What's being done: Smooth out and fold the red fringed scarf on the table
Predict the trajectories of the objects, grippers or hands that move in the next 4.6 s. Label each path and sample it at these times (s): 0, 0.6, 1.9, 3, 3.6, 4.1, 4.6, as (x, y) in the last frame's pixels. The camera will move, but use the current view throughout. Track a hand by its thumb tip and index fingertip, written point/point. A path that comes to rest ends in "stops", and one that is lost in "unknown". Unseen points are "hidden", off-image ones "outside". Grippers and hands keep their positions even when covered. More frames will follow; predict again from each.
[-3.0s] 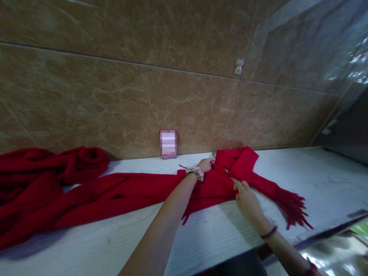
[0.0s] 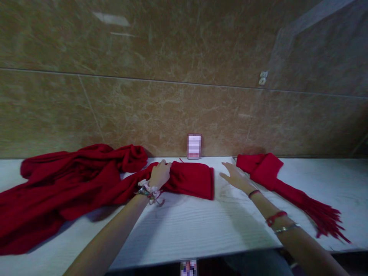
red fringed scarf: (175, 178) (181, 183) (178, 184) (177, 187) (177, 187) (179, 183) (180, 182)
left hand: (172, 170)/(174, 165) (182, 176)/(181, 168) (177, 174)/(178, 169) (154, 187)/(157, 178) (162, 192)/(166, 189) (174, 177)/(174, 174) (175, 177)/(175, 175)
right hand: (222, 174)/(221, 165) (201, 177)/(200, 171) (200, 165)/(199, 158) (219, 188)/(218, 176) (220, 166)/(216, 166) (217, 169)/(214, 168) (217, 170)/(215, 170)

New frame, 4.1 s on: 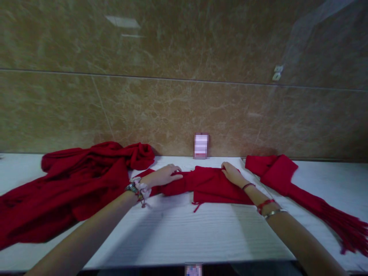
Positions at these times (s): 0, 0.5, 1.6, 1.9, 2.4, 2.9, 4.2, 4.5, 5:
red fringed scarf: (185, 182) (185, 182) (190, 181) (189, 175) (190, 175) (189, 186) (198, 188) (198, 190) (195, 184)
left hand: (180, 177)/(180, 173) (181, 177)/(181, 174) (178, 186)/(186, 183) (178, 173)/(186, 172) (175, 178)/(184, 175) (192, 173)/(192, 168) (197, 206)/(202, 187) (193, 208)/(197, 188) (194, 202)/(202, 199)
right hand: (224, 170)/(221, 169) (224, 171)/(222, 170) (232, 199)/(213, 189) (233, 185)/(219, 178) (234, 184)/(228, 185) (239, 197)/(225, 191) (221, 174)/(216, 172) (227, 168)/(225, 169) (224, 170)/(224, 172)

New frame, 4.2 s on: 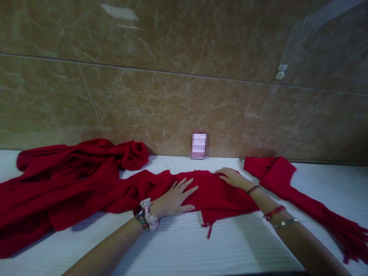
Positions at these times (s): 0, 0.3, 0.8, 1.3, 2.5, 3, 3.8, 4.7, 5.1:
red fringed scarf: (195, 192) (195, 194) (192, 186) (190, 200) (193, 184) (187, 177) (188, 198) (188, 197) (186, 194)
left hand: (194, 211)/(199, 190) (189, 214)/(195, 191) (191, 207)/(199, 204) (185, 198)/(186, 185) (194, 212)/(203, 194) (168, 169)/(182, 163) (183, 190)/(183, 180) (173, 174)/(171, 175) (170, 173)/(169, 174)
right hand: (220, 177)/(214, 174) (226, 171)/(224, 171) (223, 172)/(223, 174) (221, 178)/(217, 169) (224, 197)/(211, 191) (227, 185)/(217, 176) (229, 212)/(215, 206) (219, 175)/(217, 176) (218, 173)/(216, 174)

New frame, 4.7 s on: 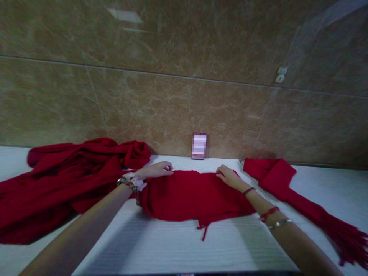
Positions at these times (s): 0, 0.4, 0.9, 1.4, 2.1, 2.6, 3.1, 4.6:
red fringed scarf: (187, 195) (186, 193) (185, 191) (186, 193) (187, 186) (189, 186) (190, 199) (195, 195)
left hand: (173, 173)/(172, 174) (171, 172)/(169, 173) (172, 172)/(170, 170) (176, 174)/(177, 168) (176, 199)/(187, 194) (176, 204)/(192, 190) (192, 204)/(188, 199) unknown
right hand: (218, 175)/(216, 176) (217, 173)/(216, 174) (219, 170)/(217, 171) (216, 179)/(211, 176) (224, 201)/(210, 192) (225, 203)/(214, 191) (227, 219)/(213, 209) (209, 195)/(207, 182)

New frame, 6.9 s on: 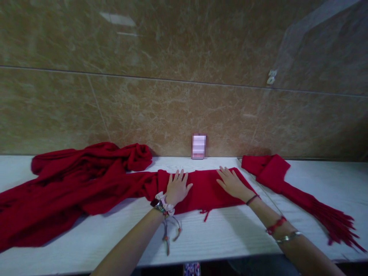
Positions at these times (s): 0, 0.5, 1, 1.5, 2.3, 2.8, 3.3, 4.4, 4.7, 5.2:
red fringed scarf: (194, 190) (189, 186) (179, 185) (176, 187) (178, 190) (176, 182) (177, 187) (181, 192) stops
left hand: (192, 184)/(188, 174) (171, 177)/(170, 169) (132, 184)/(138, 180) (102, 170)/(114, 166) (139, 192)/(153, 188) (139, 181)/(153, 175) (140, 193)/(151, 187) (171, 178)/(172, 173) (169, 179)/(171, 174) (168, 172)/(168, 173)
right hand: (217, 181)/(215, 172) (219, 182)/(215, 174) (194, 199)/(188, 186) unknown

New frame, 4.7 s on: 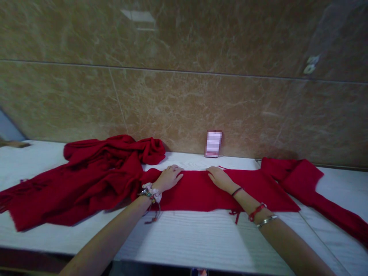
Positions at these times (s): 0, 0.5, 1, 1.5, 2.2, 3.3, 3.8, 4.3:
left hand: (182, 175)/(183, 171) (181, 168)/(181, 169) (182, 169)/(179, 172) (184, 179)/(185, 176) (182, 208)/(188, 189) (168, 204)/(184, 192) (186, 195)/(186, 182) (186, 183)/(188, 177)
right hand: (209, 174)/(205, 171) (211, 172)/(208, 171) (211, 170)/(208, 171) (214, 173)/(206, 171) (204, 198)/(196, 188) (216, 205)/(200, 198) (213, 206)/(199, 201) (213, 205)/(203, 198)

